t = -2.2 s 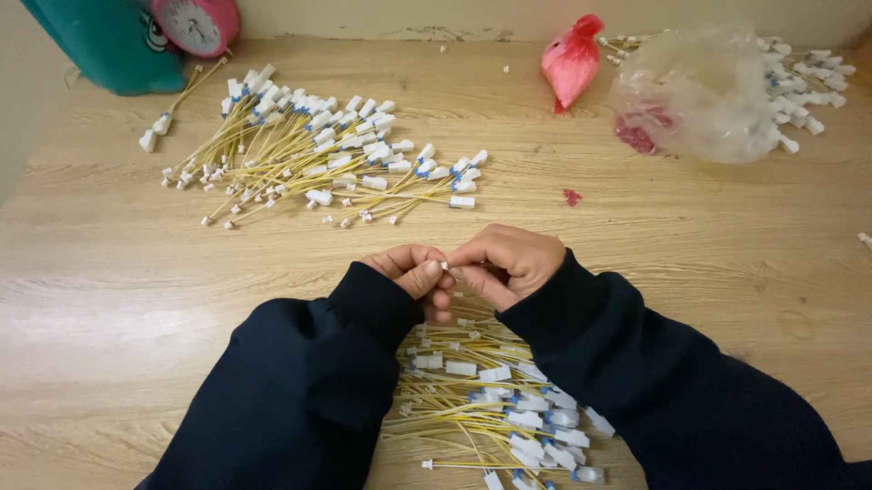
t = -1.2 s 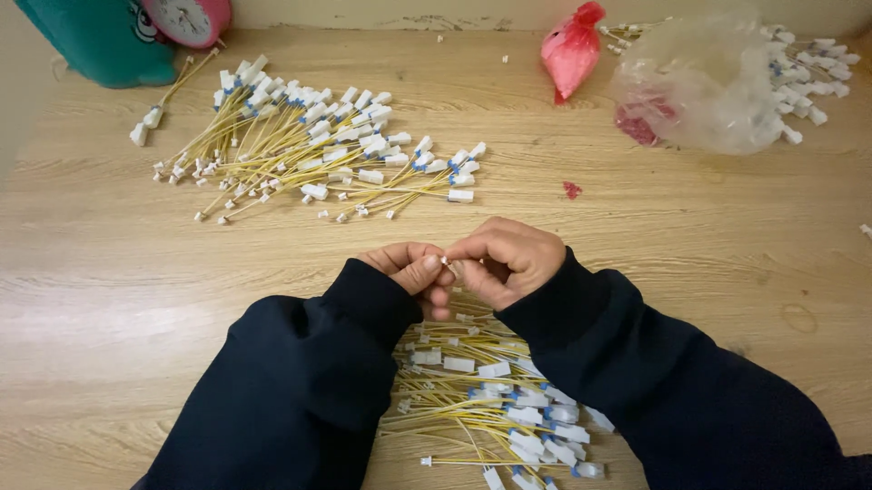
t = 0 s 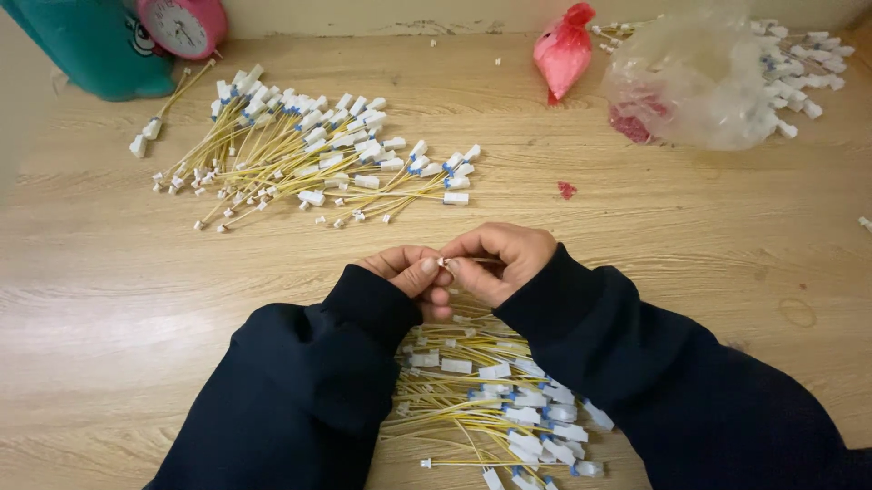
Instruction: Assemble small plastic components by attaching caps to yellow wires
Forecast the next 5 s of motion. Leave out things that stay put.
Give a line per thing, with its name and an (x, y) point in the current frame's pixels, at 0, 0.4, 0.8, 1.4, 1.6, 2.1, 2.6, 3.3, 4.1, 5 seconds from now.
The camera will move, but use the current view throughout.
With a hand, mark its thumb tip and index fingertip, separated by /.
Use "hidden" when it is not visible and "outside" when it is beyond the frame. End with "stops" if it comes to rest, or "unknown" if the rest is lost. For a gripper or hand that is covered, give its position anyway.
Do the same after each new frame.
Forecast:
yellow wire with white connectors: (481, 260) (485, 265) (485, 264) (486, 263) (486, 265) (463, 235) (443, 210) stops
yellow wire with white connectors: hidden hidden hidden hidden hidden hidden hidden (506, 281) (502, 268) (498, 264)
left hand: (436, 260)/(440, 263) (441, 267)/(447, 268) (442, 265)/(446, 262) (435, 265)/(441, 265) (440, 266)/(444, 265) (365, 212)/(361, 213) (434, 259)/(437, 235) (461, 292)/(465, 266) (445, 274)/(443, 258) (437, 268)/(434, 259)
right hand: (455, 261)/(447, 253) (458, 268)/(454, 259) (458, 266)/(455, 257) (454, 264)/(450, 257) (452, 267)/(451, 258) (470, 298)/(476, 281) (509, 311)/(512, 300) (509, 285)/(514, 285) (509, 222)/(507, 212) (590, 194)/(579, 193)

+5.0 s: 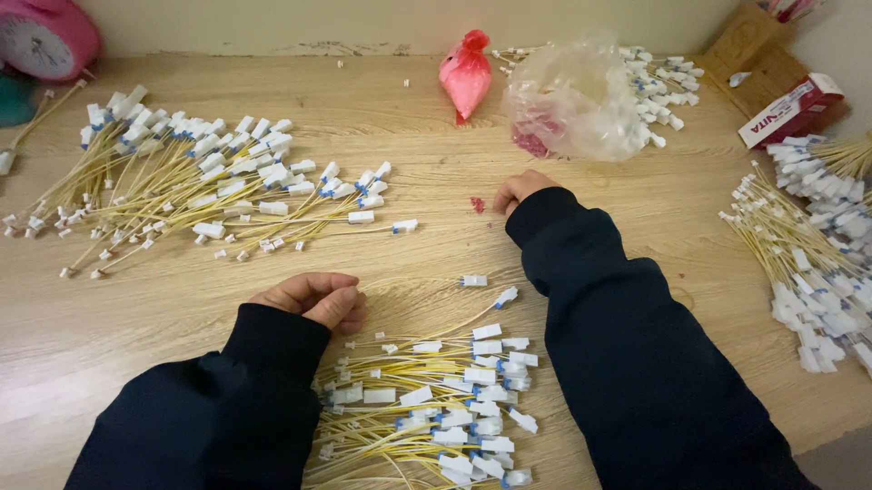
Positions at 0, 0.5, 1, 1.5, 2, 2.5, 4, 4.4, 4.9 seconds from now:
left hand: (357, 292)/(354, 284) (357, 294)/(358, 284) (362, 296)/(364, 282) (372, 292)/(377, 285) (372, 292)/(374, 290) (369, 289)/(370, 290) stops
right hand: (506, 205)/(496, 205) (493, 223)/(495, 213) (459, 222)/(464, 216) (376, 287)/(377, 289) (371, 293)/(369, 292) (370, 293)/(363, 284) (380, 308)/(387, 311) (369, 294)/(379, 307) (377, 285)/(362, 290)

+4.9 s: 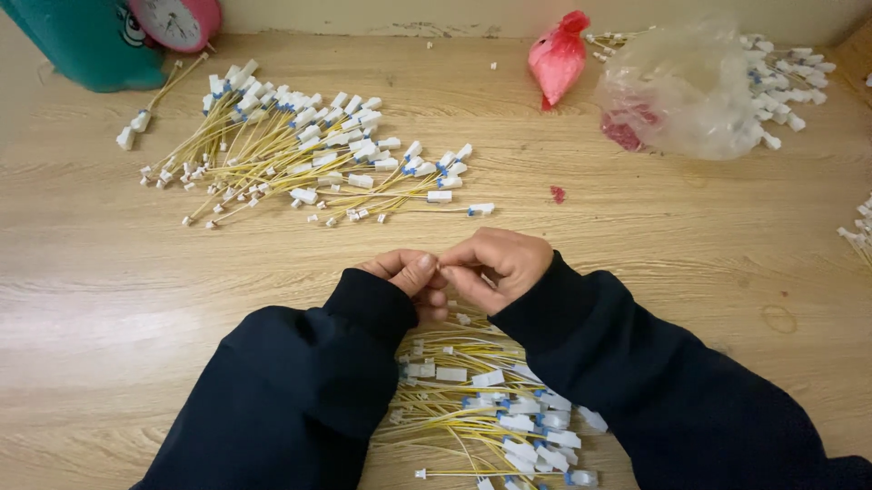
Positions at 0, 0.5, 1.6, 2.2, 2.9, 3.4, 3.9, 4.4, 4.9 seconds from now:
yellow wire with white connectors: (480, 271) (481, 273) (480, 260) (430, 217) stops
left hand: (432, 259)/(435, 269) (435, 261)/(440, 270) (435, 256)/(436, 260) (429, 254)/(430, 238) (454, 278)/(454, 263) (450, 286)/(452, 274) (434, 272)/(430, 272) stops
right hand: (453, 263)/(439, 266) (452, 270)/(444, 258) (451, 256)/(445, 245) (494, 323)/(498, 312) (478, 283)/(481, 280) (474, 281)/(476, 277) (582, 201)/(565, 199) (577, 205)/(559, 205) (570, 206)/(554, 209)

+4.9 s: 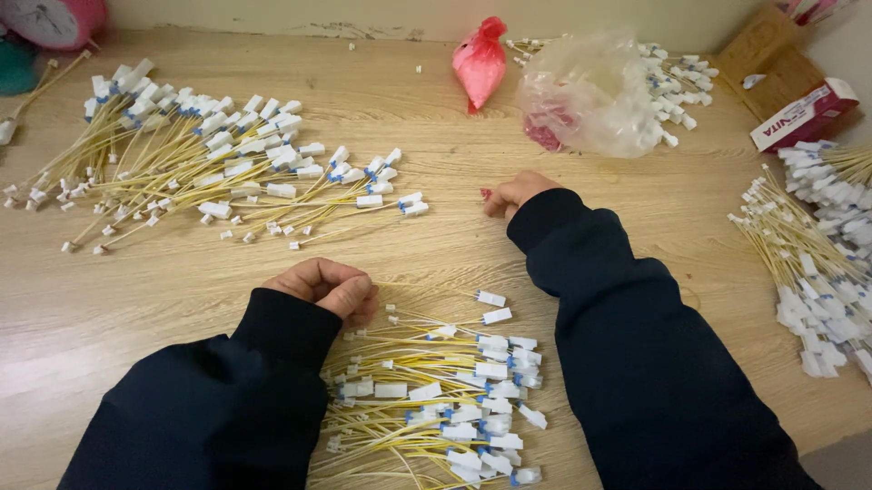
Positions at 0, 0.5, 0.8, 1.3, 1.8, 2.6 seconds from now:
right hand: (504, 207)/(489, 210) (492, 212)/(494, 206) (489, 225)/(496, 228) (489, 219)/(499, 223) (511, 202)/(514, 205) (497, 206)/(503, 212)

